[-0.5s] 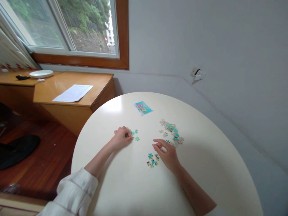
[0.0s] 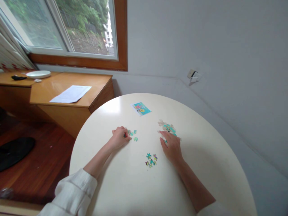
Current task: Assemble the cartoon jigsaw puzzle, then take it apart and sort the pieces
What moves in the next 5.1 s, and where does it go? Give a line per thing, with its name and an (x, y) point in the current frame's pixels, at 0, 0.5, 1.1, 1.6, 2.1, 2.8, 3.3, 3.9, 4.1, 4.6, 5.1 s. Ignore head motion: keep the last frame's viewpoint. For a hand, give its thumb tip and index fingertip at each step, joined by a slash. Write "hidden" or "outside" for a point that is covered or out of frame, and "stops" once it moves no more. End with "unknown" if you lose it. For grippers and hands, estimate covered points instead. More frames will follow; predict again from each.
dark multicolored jigsaw piece: hidden hidden hidden hidden hidden (166, 134) (166, 135) (162, 139) (164, 140) stops
left hand: (130, 138)/(127, 139) (130, 134)/(128, 137) (130, 132)/(128, 136) (130, 133)/(128, 137) (130, 133)/(128, 137) (130, 132)/(128, 136) (130, 132)/(128, 136) (130, 133)/(128, 137) (130, 132)/(128, 136) (128, 131)/(127, 135) (129, 133)/(129, 136)
right hand: (161, 138)/(159, 134) (161, 139)/(158, 133) (165, 138)/(162, 136) (165, 138)/(162, 137) (166, 137)/(162, 137) (168, 137)/(164, 133) (168, 137)/(163, 133) (162, 138)/(159, 139) (161, 138)/(160, 140) (162, 137)/(161, 139) (163, 140)/(161, 141)

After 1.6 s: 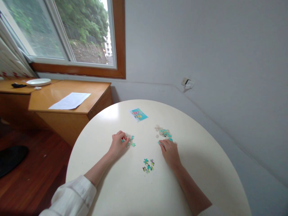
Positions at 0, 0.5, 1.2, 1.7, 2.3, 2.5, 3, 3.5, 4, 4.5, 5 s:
dark multicolored jigsaw piece: hidden hidden (163, 139) (162, 139) (158, 144) (160, 144) (160, 145) (160, 146) (167, 160) (166, 157) (166, 155)
left hand: (128, 138)/(126, 142) (128, 138)/(126, 142) (127, 138)/(125, 142) (127, 138)/(125, 142) (127, 138)/(125, 142) (127, 138)/(125, 142) (126, 137)/(125, 141) (127, 139)/(127, 142) (132, 155)/(132, 159) stops
right hand: (162, 143)/(159, 142) (163, 142)/(159, 142) (164, 142)/(160, 138) (164, 141)/(160, 138) (159, 143)/(156, 143) (157, 142)/(157, 144) (158, 142)/(158, 144) (159, 145)/(158, 145) (166, 156)/(163, 155) (167, 156)/(164, 153) (167, 155)/(164, 152)

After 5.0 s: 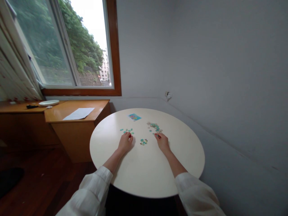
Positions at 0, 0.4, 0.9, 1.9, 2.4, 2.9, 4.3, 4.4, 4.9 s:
dark multicolored jigsaw piece: (154, 134) (154, 134) (154, 135) (152, 143) stops
left hand: (132, 136)/(132, 139) (128, 138)/(124, 143) (125, 142)/(121, 147) (127, 144)/(123, 149) (134, 140)/(132, 143) (136, 137)/(135, 140) stops
right hand: (155, 135)/(154, 135) (155, 135)/(154, 135) (153, 135)/(153, 135) (153, 139)/(150, 136) (151, 140)/(149, 138) (151, 141)/(150, 137) (154, 139)/(152, 139) stops

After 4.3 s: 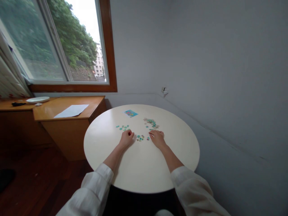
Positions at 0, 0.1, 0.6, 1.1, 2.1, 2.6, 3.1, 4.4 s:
right hand: (151, 134)/(148, 134) (151, 134)/(148, 135) (150, 135)/(148, 133) (151, 130)/(151, 131) (153, 129)/(153, 129) (152, 130)/(153, 128) (151, 131)/(150, 131) (150, 135)/(150, 132)

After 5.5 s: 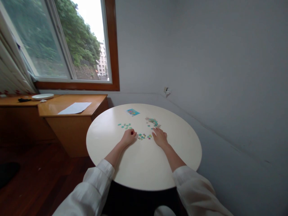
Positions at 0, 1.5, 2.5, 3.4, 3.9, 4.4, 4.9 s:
pale multicolored jigsaw piece: hidden (158, 127) (157, 129) (156, 129) (153, 131) (153, 133) (153, 134)
right hand: (154, 133)/(152, 129) (158, 129)/(156, 128) (157, 129)/(155, 128) (156, 130)/(154, 129) (154, 132)/(152, 132) (154, 134)/(152, 134) (153, 135)/(152, 135)

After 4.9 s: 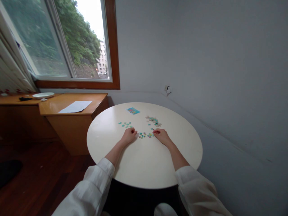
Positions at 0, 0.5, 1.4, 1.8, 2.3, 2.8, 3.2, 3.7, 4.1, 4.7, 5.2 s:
green patterned jigsaw piece: (152, 129) (152, 129) (153, 130) (153, 131) (154, 131) (154, 131) (154, 131) (154, 131) (157, 130) (159, 127) (159, 127)
right hand: (154, 134)/(153, 134) (154, 134)/(153, 132) (155, 131)/(155, 131) (155, 131)/(155, 131) (155, 132)/(155, 132) (155, 132)/(155, 132) (155, 132)/(155, 132) (154, 132)/(155, 131) (158, 131)/(157, 130) (159, 129)/(157, 128) (159, 129)/(157, 128)

